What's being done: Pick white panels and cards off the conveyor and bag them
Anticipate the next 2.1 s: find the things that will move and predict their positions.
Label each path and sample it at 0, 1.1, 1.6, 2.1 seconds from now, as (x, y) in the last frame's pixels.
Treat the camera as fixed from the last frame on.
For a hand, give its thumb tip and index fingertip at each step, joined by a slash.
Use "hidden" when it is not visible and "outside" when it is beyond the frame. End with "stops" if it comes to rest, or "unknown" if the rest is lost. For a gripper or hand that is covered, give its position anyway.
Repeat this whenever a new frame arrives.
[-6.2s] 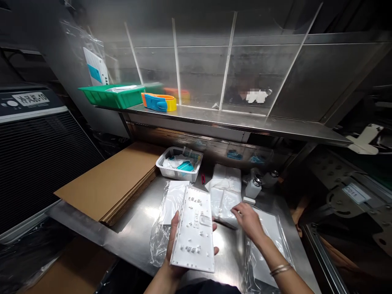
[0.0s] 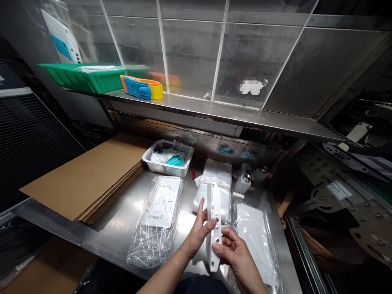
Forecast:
white plastic panel: (214, 226) (215, 226) (197, 204) (199, 204)
left hand: (212, 217)/(203, 200) (208, 237)/(207, 202) (178, 183)/(201, 190) (177, 190)/(196, 188)
right hand: (217, 244)/(215, 235) (215, 252)/(209, 254) unknown

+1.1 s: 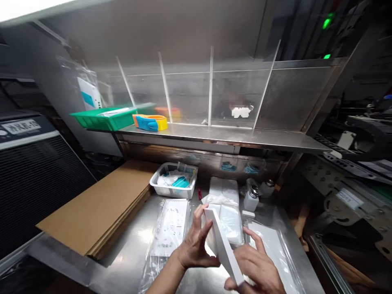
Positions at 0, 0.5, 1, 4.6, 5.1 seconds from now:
white plastic panel: (224, 247) (205, 225) (207, 225) hidden hidden
left hand: (219, 261)/(213, 222) (185, 205)/(208, 210) (184, 212)/(203, 209) unknown

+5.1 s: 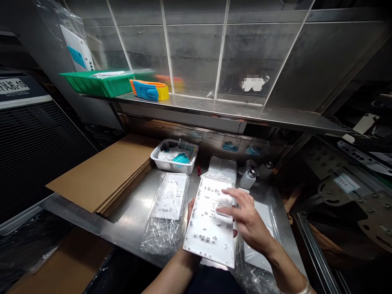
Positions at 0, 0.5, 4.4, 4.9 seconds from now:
white plastic panel: hidden (210, 216) (269, 230) (269, 230)
right hand: (239, 217)/(217, 213) (236, 207)/(230, 203) unknown

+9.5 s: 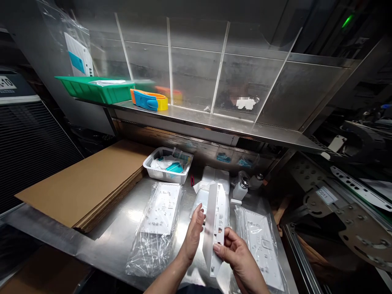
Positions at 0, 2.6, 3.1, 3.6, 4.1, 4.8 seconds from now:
white plastic panel: (214, 229) (186, 197) (176, 195) (178, 244) (198, 233) (211, 215)
left hand: (201, 214)/(202, 205) (170, 190)/(186, 183) (159, 190)/(177, 177) (174, 228)/(187, 230) (197, 221)/(204, 233) (205, 199)/(221, 204)

